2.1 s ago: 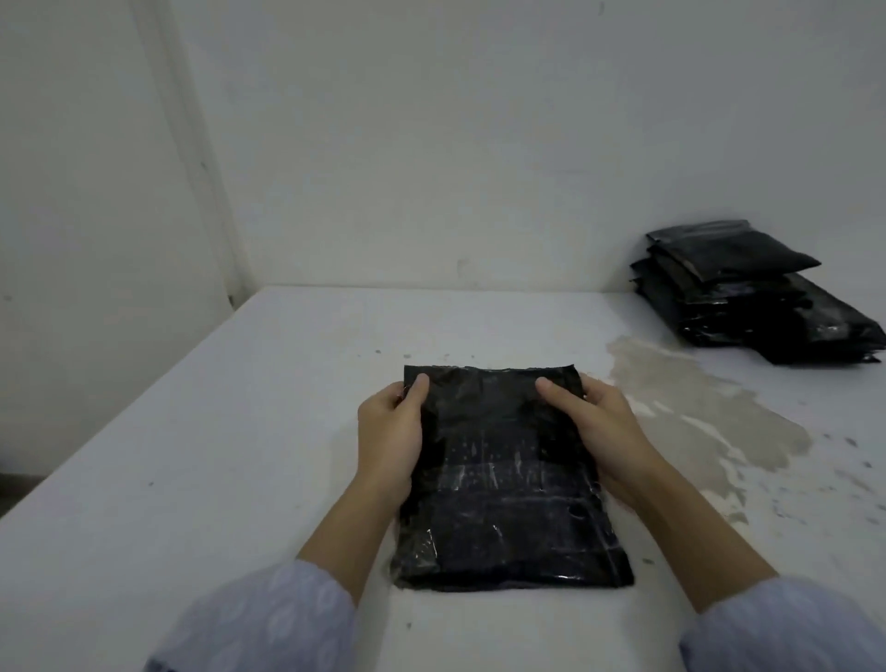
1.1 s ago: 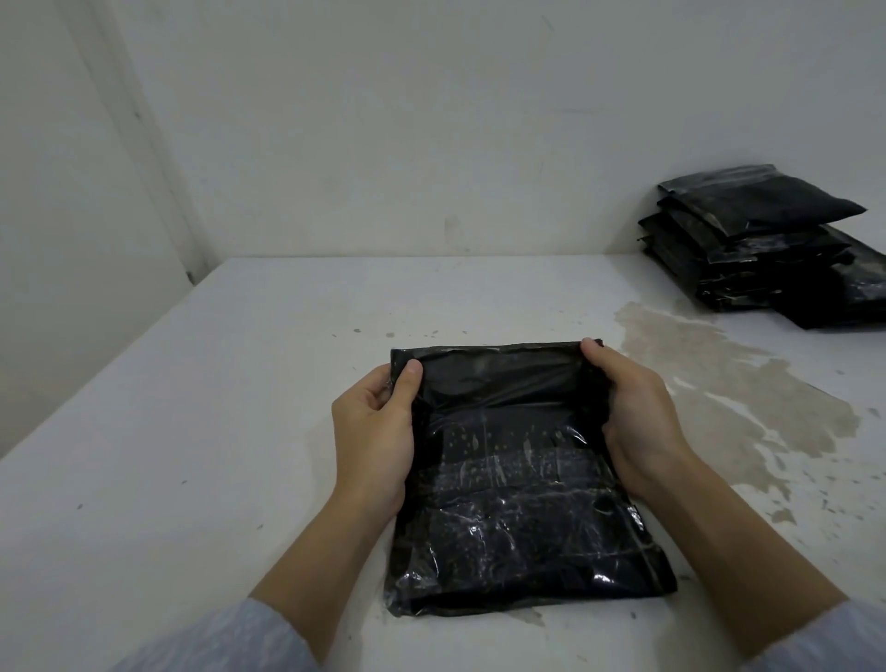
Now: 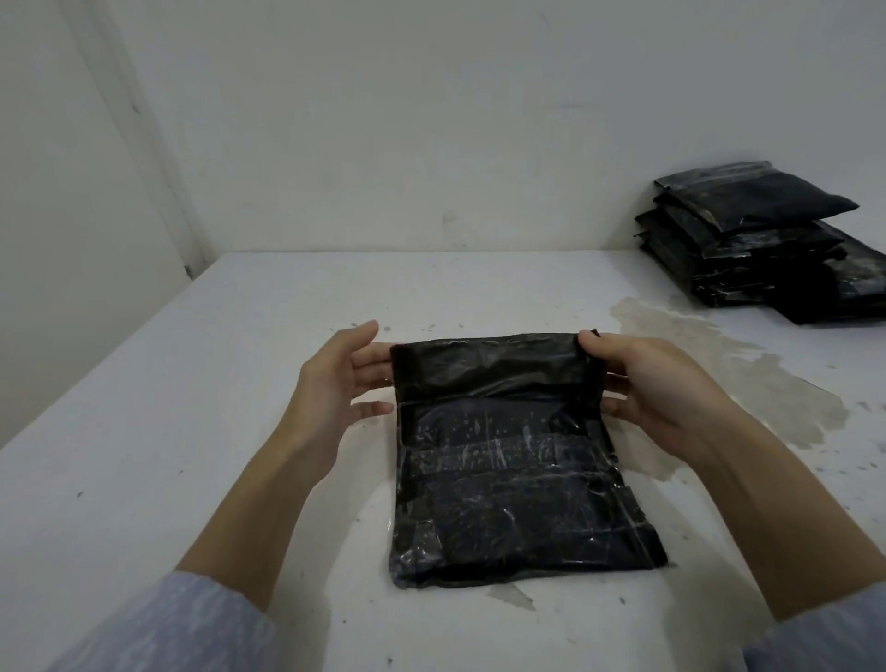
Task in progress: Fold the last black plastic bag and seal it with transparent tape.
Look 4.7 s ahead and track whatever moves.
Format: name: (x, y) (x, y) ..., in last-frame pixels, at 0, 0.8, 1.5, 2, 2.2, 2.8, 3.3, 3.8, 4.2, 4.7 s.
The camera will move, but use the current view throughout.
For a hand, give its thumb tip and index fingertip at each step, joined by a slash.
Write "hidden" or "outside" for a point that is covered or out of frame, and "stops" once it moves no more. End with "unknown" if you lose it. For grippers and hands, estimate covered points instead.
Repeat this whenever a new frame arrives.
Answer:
black plastic bag: (512, 464) (504, 465) (484, 446) (490, 446) (494, 459) (489, 463) (494, 465) (492, 461) (490, 464) (742, 539)
left hand: (386, 326)/(418, 354) (401, 357)/(408, 360) (383, 357)/(398, 359) (385, 398)/(401, 398) (376, 422)/(399, 430) (447, 444)/(435, 419) (436, 455)/(447, 401) (516, 458)/(499, 415) (542, 467)/(511, 395) (860, 582)/(765, 456)
right hand: (573, 338)/(556, 351) (570, 356)/(566, 362) (558, 359)/(549, 366) (562, 390)/(550, 397) (569, 425)/(551, 423) (537, 455)/(518, 426) (543, 436)/(508, 402) (528, 452)/(504, 404) (535, 447)/(522, 401) (842, 485)/(800, 460)

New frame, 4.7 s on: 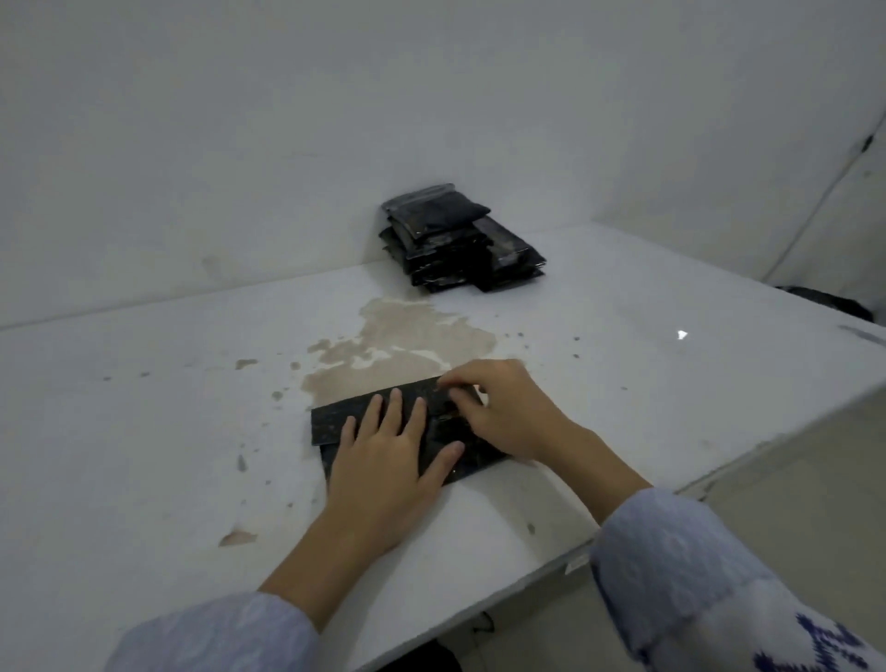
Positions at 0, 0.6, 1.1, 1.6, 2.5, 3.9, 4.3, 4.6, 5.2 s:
black plastic bag: (410, 438) (549, 382) (543, 383) (556, 372) (362, 436) (367, 442) (366, 445) stops
strip of transparent tape: (682, 337) hidden hidden (668, 319) (387, 319) (339, 389) (334, 401) (321, 412) (322, 420)
left hand: (459, 436)/(423, 381) (621, 360)/(562, 333) (605, 371)/(557, 363) (632, 355)/(564, 325) (337, 389)/(352, 380) (264, 404)/(285, 426) (264, 416)/(286, 434) (251, 435)/(273, 448) (254, 439)/(266, 465)
right hand: (451, 384)/(437, 377) (659, 305)/(643, 297) (625, 298)/(630, 309) (629, 310)/(625, 312) (382, 319)/(362, 319) (409, 353)/(408, 363) (417, 368)/(409, 376) (412, 372)/(407, 389) (402, 372)/(410, 393)

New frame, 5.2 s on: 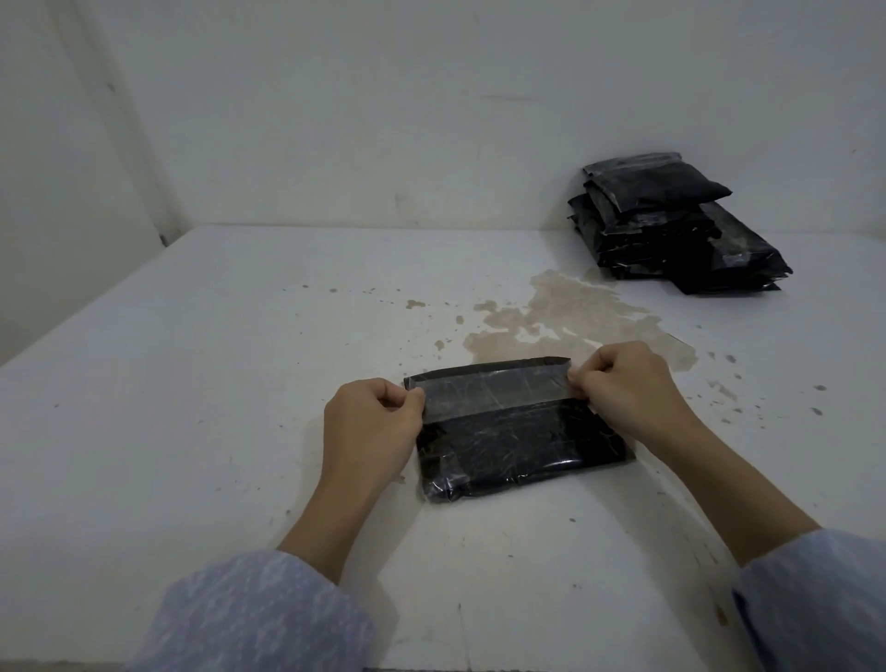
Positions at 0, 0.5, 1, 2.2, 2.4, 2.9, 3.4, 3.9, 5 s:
black plastic bag: (509, 428) (502, 428) (523, 415) (518, 420) (518, 421) (522, 411) (516, 409) (521, 437) (638, 135)
strip of transparent tape: (496, 392) (494, 399) (509, 387) (515, 396) (518, 396) (514, 387) (509, 386) (517, 409) (646, 127)
left hand: (414, 383)/(419, 413) (415, 395)/(423, 415) (381, 392)/(383, 378) (506, 440)/(505, 371) (513, 434)/(505, 372) (474, 409)/(441, 351) (466, 410)/(441, 362) (417, 372)/(404, 317) (559, 219)/(567, 213)
right hand: (573, 361)/(575, 387) (569, 373)/(578, 386) (590, 380)/(594, 378) (523, 418)/(525, 373) (536, 394)/(552, 360) (487, 376)/(581, 363) (570, 379)/(584, 359) (547, 400)/(547, 361) (672, 136)/(673, 146)

